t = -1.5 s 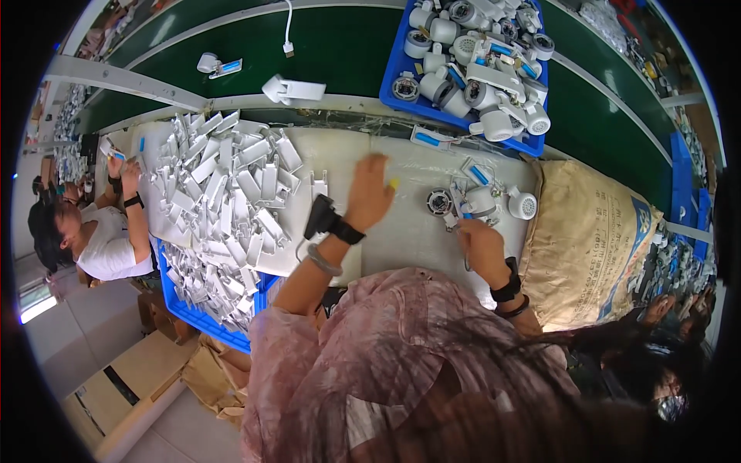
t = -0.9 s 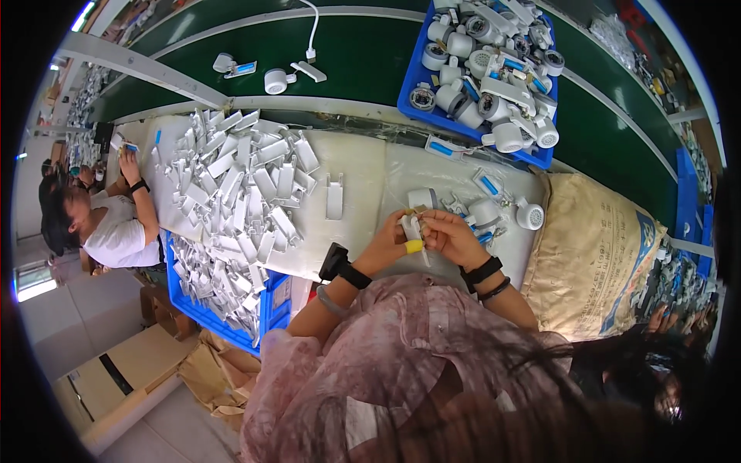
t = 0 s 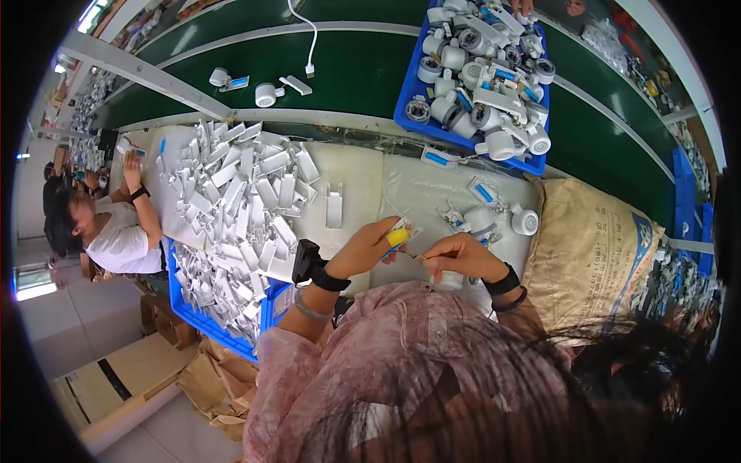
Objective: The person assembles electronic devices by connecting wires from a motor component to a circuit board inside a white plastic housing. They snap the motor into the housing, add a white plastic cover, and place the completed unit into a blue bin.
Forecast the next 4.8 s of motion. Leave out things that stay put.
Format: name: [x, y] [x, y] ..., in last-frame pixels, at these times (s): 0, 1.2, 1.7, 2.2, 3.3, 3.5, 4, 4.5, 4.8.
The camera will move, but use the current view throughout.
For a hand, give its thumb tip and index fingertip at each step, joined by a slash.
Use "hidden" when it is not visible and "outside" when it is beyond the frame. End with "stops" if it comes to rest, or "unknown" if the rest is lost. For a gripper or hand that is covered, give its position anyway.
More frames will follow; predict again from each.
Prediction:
white mini fan with blue battery: [415, 245] [433, 221] [433, 223] [434, 225] [444, 223] [442, 232] [432, 224] [443, 219] [443, 222]
left hand: [403, 237]/[407, 238] [423, 246]/[434, 231] [425, 251]/[435, 228] [427, 249]/[437, 225] [426, 235]/[421, 212] [431, 247]/[432, 224] [426, 244]/[431, 231] [434, 242]/[439, 224] [436, 249]/[441, 230]
right hand: [429, 266]/[430, 263] [445, 245]/[446, 236] [445, 245]/[445, 236] [446, 245]/[446, 237] [452, 229]/[453, 227] [449, 235]/[445, 243] [452, 241]/[454, 234] [455, 245]/[456, 239] [450, 248]/[452, 240]

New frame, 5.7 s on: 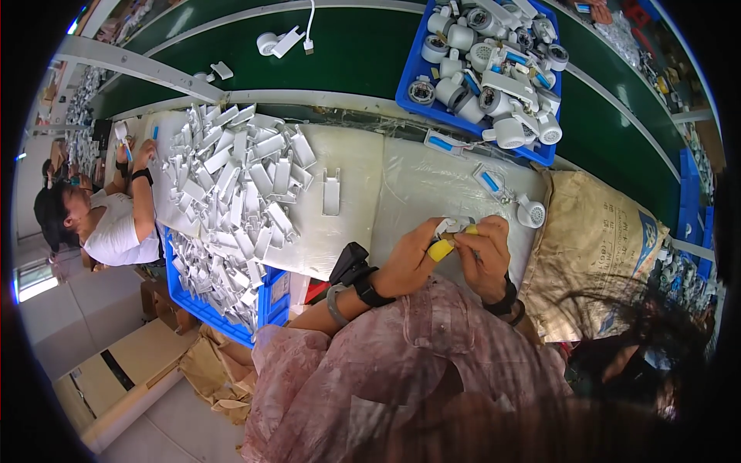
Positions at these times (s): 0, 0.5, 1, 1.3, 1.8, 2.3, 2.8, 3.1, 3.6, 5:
white mini fan with blue battery: [452, 229] [441, 233] [334, 100] [238, 53] stops
white mini fan with blue battery: hidden hidden [481, 245] [485, 247] [456, 240] [448, 228] [445, 227] [445, 224] [452, 216] [457, 223]
left hand: [443, 245]/[451, 224] [433, 237]/[438, 230] [333, 99]/[330, 92] [384, 170]/[387, 150] [449, 241]/[455, 217] [433, 239]/[436, 213] [438, 241]/[443, 225] [426, 215]/[437, 210] [439, 224]/[446, 212] [444, 239]/[453, 219]
right hand: [456, 242]/[458, 237] [445, 244]/[448, 235] [500, 220]/[502, 213] [500, 234]/[508, 236] [457, 245]/[455, 240] [456, 251]/[452, 236] [457, 237]/[465, 233] [471, 246]/[465, 235] [478, 227]/[484, 219] [465, 235]/[467, 229]

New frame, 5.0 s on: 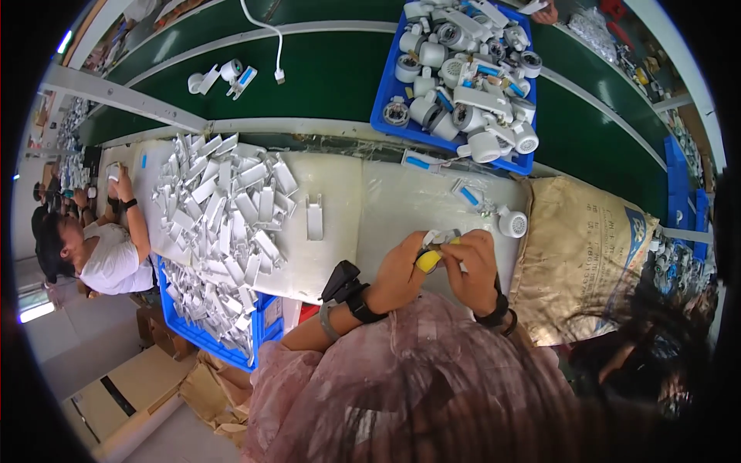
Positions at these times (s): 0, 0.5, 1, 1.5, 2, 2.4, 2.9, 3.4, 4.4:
white mini fan with blue battery: [438, 242] [412, 243] [331, 156] [279, 76] stops
white mini fan with blue battery: [494, 212] [494, 212] [494, 212] [481, 208] [444, 271] [419, 287] [346, 247] [374, 229] [380, 247]
left hand: [424, 259]/[432, 240] [408, 234]/[417, 237] [323, 136]/[338, 144] [363, 155]/[364, 131] [422, 281]/[425, 268] [408, 293]/[407, 274] [358, 252]/[365, 243] [365, 230]/[380, 216] [374, 267]/[389, 244]
right hand: [445, 255]/[446, 249] [431, 247]/[437, 227] [529, 211]/[533, 196] [480, 222]/[483, 213] [448, 271]/[443, 263] [422, 279]/[419, 270] [386, 267]/[379, 254] [406, 244]/[406, 236] [400, 261]/[397, 255]

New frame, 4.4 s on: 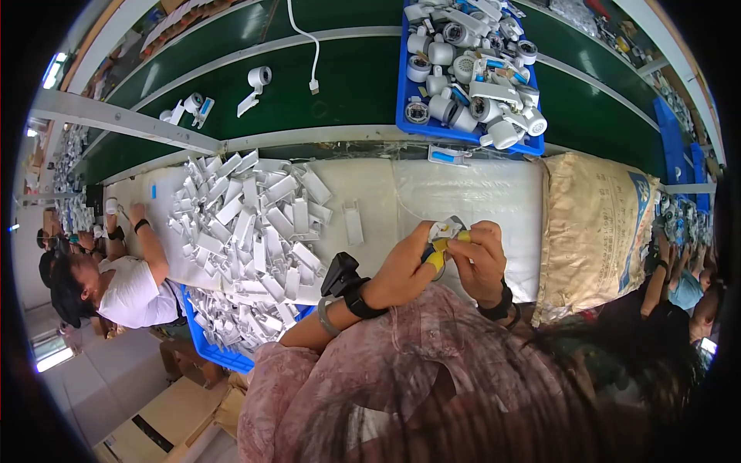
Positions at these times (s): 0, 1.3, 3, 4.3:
white mini fan with blue battery: [445, 234] [445, 240] [250, 96] [250, 96]
white mini fan with blue battery: [446, 156] [446, 156] [461, 208] [414, 237]
left hand: [430, 256]/[441, 233] [431, 243]/[445, 235] [458, 217]/[461, 207] [414, 236]/[425, 228]
right hand: [452, 247]/[452, 241] [468, 229]/[448, 212] [480, 193]/[483, 177] [447, 250]/[450, 241]

